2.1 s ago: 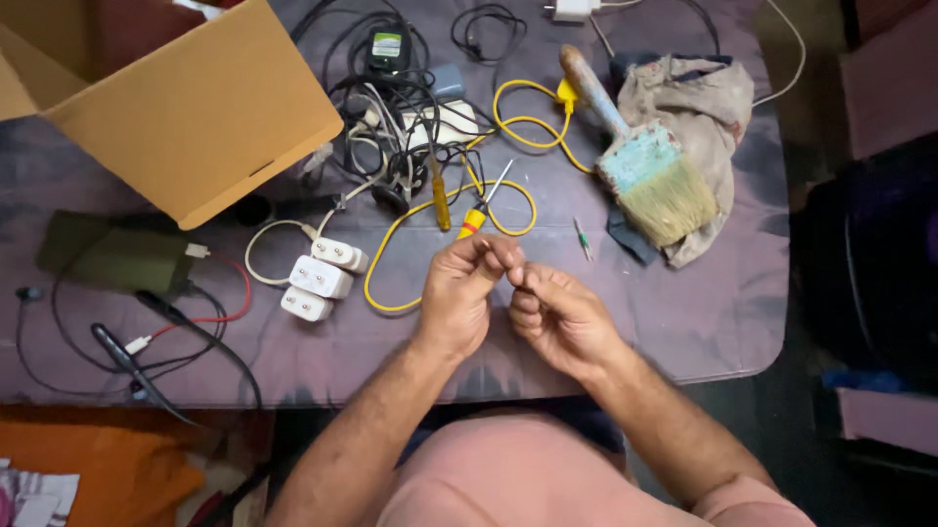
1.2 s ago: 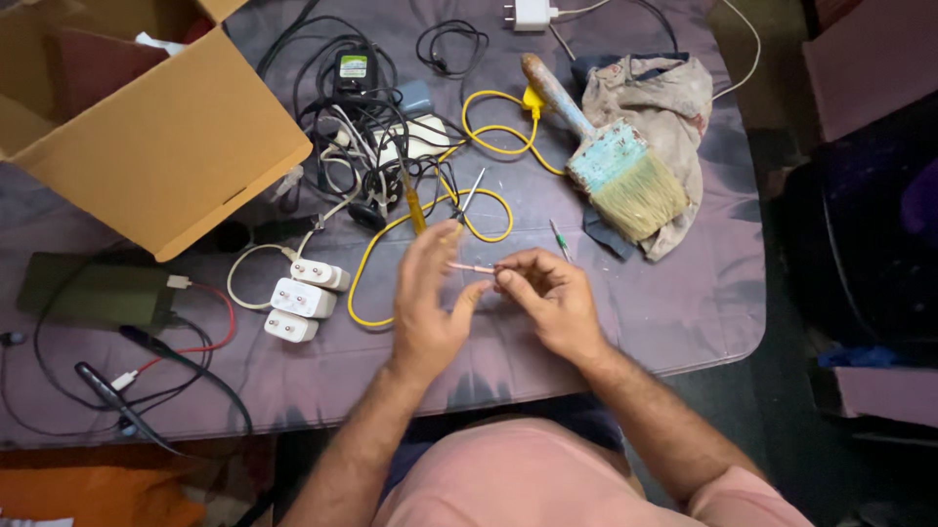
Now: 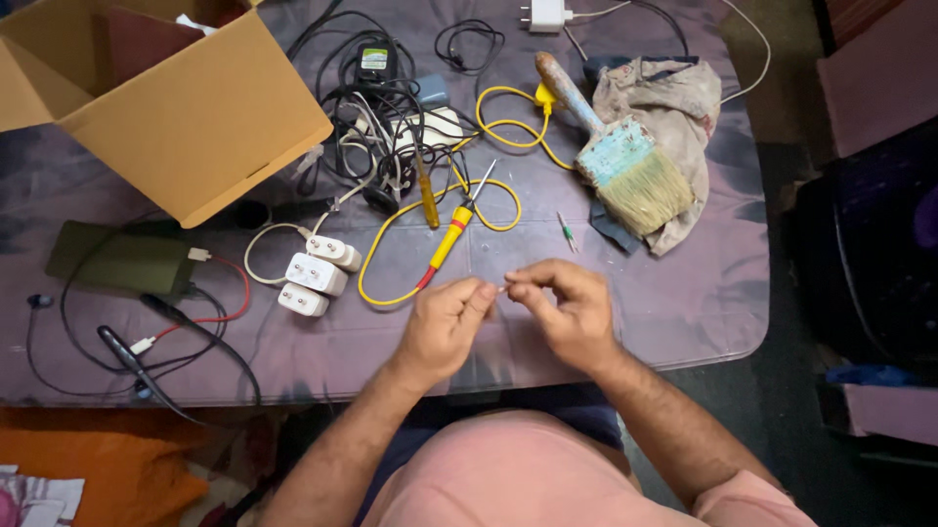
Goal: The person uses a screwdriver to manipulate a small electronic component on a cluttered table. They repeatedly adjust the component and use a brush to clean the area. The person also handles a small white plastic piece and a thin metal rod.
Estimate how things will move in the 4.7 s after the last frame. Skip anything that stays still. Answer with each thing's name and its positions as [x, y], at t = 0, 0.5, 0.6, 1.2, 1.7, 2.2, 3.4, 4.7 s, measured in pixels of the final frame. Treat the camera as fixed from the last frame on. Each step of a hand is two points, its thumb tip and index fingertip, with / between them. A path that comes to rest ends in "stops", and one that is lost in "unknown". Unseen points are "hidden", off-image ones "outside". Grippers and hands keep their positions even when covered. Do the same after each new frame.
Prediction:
small thin metal rod: [501, 290] hidden hidden hidden hidden [490, 271] [500, 264] [503, 263]
small reddish-brown sandpaper piece: [510, 283] [506, 302] [507, 315] [505, 273] [508, 269] [509, 261] [508, 265] [516, 260]
left hand: [488, 290]/[484, 311] [493, 290]/[493, 326] [501, 297]/[485, 334] [499, 292]/[482, 292] [504, 255]/[482, 264] [503, 274]/[491, 286] [486, 278]/[490, 255] [494, 268]/[493, 259]
right hand: [516, 283]/[514, 274] [517, 307]/[516, 300] [529, 320]/[526, 306] [513, 277]/[507, 278] [510, 257]/[506, 262] [515, 264]/[515, 259] [519, 261]/[515, 259] [526, 279]/[519, 258]

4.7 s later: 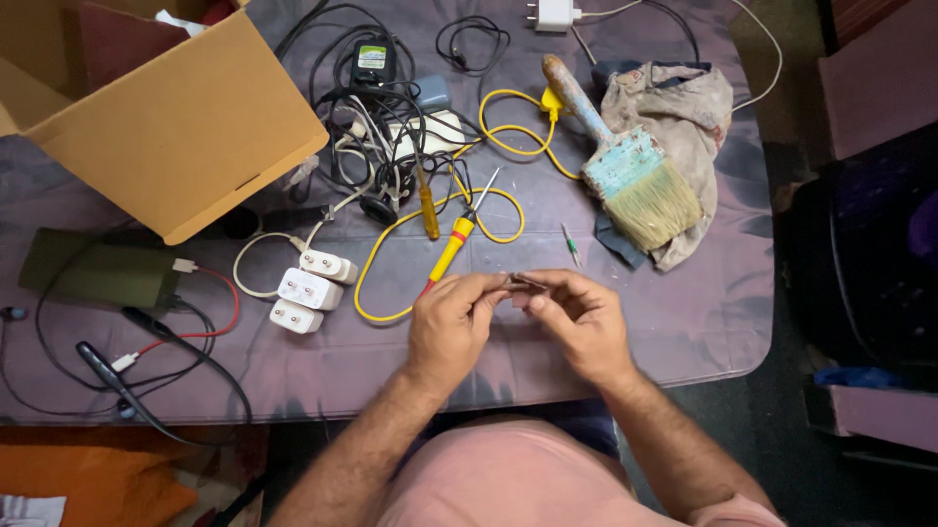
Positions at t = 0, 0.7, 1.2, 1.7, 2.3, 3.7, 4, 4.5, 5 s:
small thin metal rod: [511, 285] [513, 290] [510, 285] [512, 273] [500, 267] [501, 273] stops
small reddish-brown sandpaper piece: [525, 281] [522, 288] [521, 285] [569, 238] [538, 258] [509, 262] stops
right hand: [535, 301]/[526, 277] [527, 289]/[530, 290] [531, 281]/[536, 280] [573, 238]/[569, 237] [537, 270]/[531, 238] [514, 262]/[518, 259] [513, 258]/[521, 256] [507, 262]/[515, 261] [509, 265]/[514, 263]

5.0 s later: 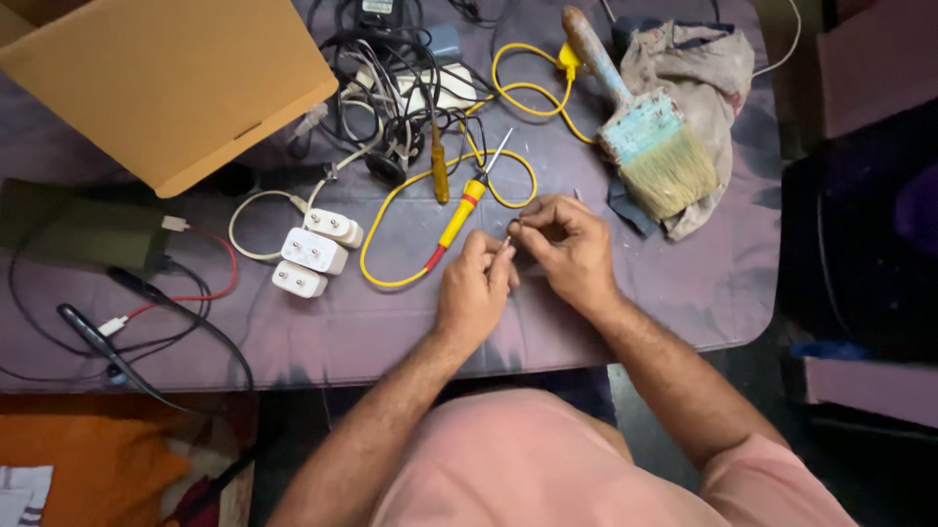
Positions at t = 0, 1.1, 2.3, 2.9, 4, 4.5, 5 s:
left hand: [509, 250]/[500, 255] [497, 243]/[500, 259] [500, 244]/[496, 248] [494, 259]/[495, 263] [494, 204]/[492, 206] [492, 214]/[483, 208] [490, 198]/[497, 203]
right hand: [521, 235]/[527, 232] [515, 229]/[525, 232] [521, 229]/[531, 227] [519, 220]/[526, 220] [525, 181]/[515, 183] [531, 186]/[542, 173] [542, 188]/[549, 179]

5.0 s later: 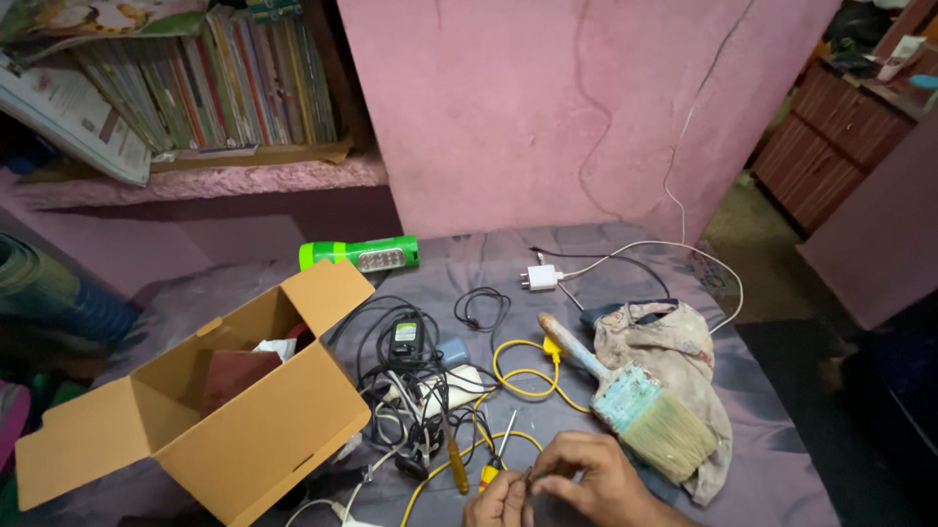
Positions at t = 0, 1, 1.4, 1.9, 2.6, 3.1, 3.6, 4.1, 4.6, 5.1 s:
small thin metal rod: hidden hidden [528, 499] [530, 494] [529, 468] [528, 453] hidden hidden hidden [549, 510]
small reddish-brown sandpaper piece: hidden [532, 500] [529, 500] [543, 481] [530, 495] [545, 435] [543, 454] [542, 474] [541, 496] [543, 492]
left hand: [520, 481]/[529, 482] [522, 499]/[535, 521] [521, 505]/[540, 525] [520, 508]/outside [518, 494]/[529, 514] [515, 465]/[527, 487] [521, 455]/[538, 465] [523, 471]/[536, 486] [526, 490]/[539, 521] [553, 523]/[565, 526]
right hand: [543, 482]/[546, 473] [540, 488]/[541, 478] [537, 495]/[545, 492] [543, 476]/[555, 477] [535, 495]/[544, 490] [550, 431]/[561, 430] [521, 462]/[533, 448] [535, 430]/[551, 430] [551, 483]/[560, 481] [550, 479]/[565, 479]

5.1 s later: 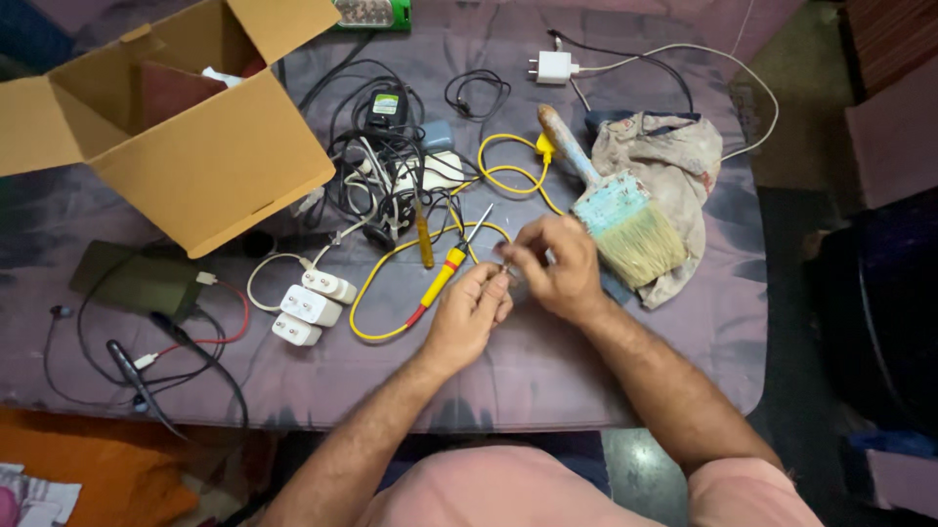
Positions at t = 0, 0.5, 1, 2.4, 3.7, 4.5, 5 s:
small reddish-brown sandpaper piece: [501, 250] [491, 252] [502, 245] [489, 245] [472, 251] [478, 263] [476, 258]
left hand: [503, 279]/[514, 285] [496, 280]/[493, 280] [489, 280]/[488, 280] [479, 261]/[480, 256] [461, 258]/[466, 251] [473, 270]/[478, 256] [475, 263]/[475, 255]
right hand: [511, 241]/[526, 242] [501, 255]/[506, 251] [511, 247]/[520, 249] [501, 251]/[500, 247] [493, 261]/[498, 247] [494, 265]/[498, 254] [492, 263]/[504, 275]

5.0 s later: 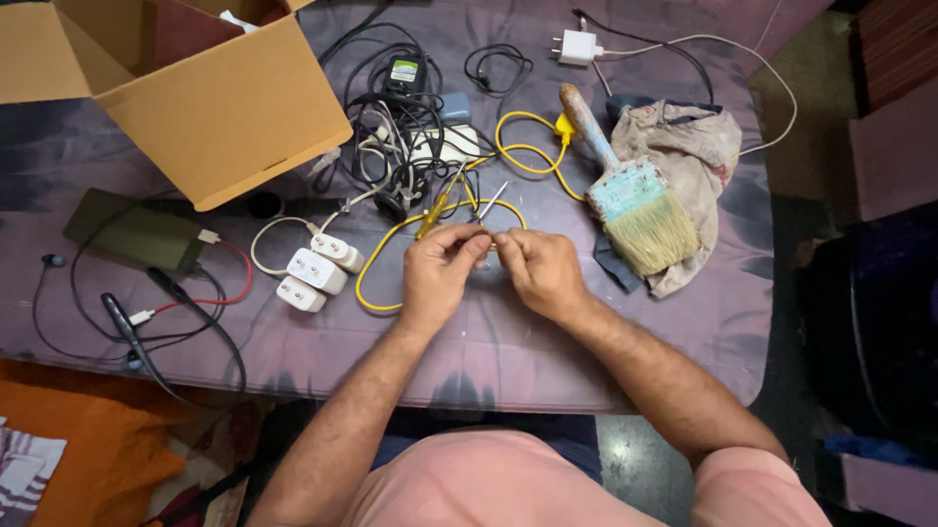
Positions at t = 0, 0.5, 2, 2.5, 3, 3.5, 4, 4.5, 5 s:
small thin metal rod: [494, 243] [492, 241] [495, 270] [489, 286] [489, 289] hidden hidden hidden hidden
small reddish-brown sandpaper piece: [485, 234] [484, 231] [483, 260] [472, 272] [476, 274] [489, 292] [494, 291] [490, 287] [502, 270]
left hand: [484, 239]/[484, 231] [483, 240]/[487, 233] [481, 259]/[480, 266] [475, 273]/[474, 280] [474, 276]/[476, 279] [491, 293]/[489, 293] [492, 293]/[490, 289] [490, 291]/[487, 291] [501, 283]/[501, 284]
right hand: [499, 241]/[511, 254] [502, 241]/[507, 240] [493, 267]/[504, 264] [493, 283]/[494, 309] [497, 294]/[492, 294] [516, 292]/[515, 322] [513, 293]/[517, 319] [497, 301]/[495, 310] [509, 301]/[519, 314]

